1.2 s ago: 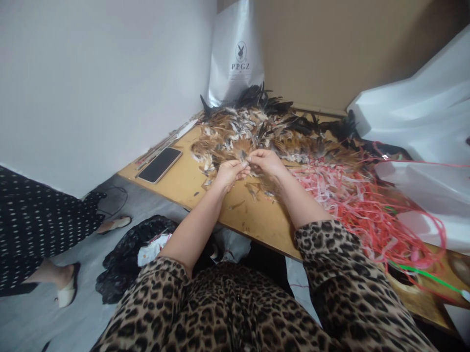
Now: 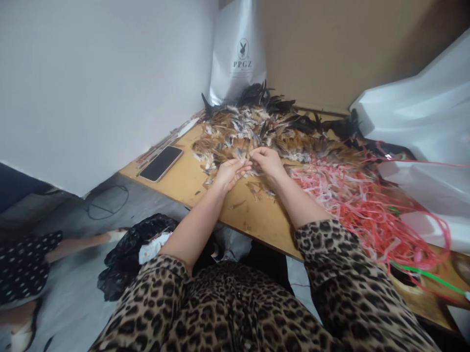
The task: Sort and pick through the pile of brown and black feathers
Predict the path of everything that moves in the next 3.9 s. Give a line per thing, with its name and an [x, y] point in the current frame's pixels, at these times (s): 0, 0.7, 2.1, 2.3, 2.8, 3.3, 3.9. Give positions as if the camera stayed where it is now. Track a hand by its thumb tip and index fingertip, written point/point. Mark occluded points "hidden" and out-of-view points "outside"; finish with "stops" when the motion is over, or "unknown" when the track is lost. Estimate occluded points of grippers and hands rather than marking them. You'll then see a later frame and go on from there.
right hand: [250, 153]/[251, 155] [246, 157]/[250, 159] [252, 165]/[250, 165] [250, 158]/[252, 162] [251, 155]/[258, 157] [247, 157]/[253, 160] [248, 157]/[251, 163]

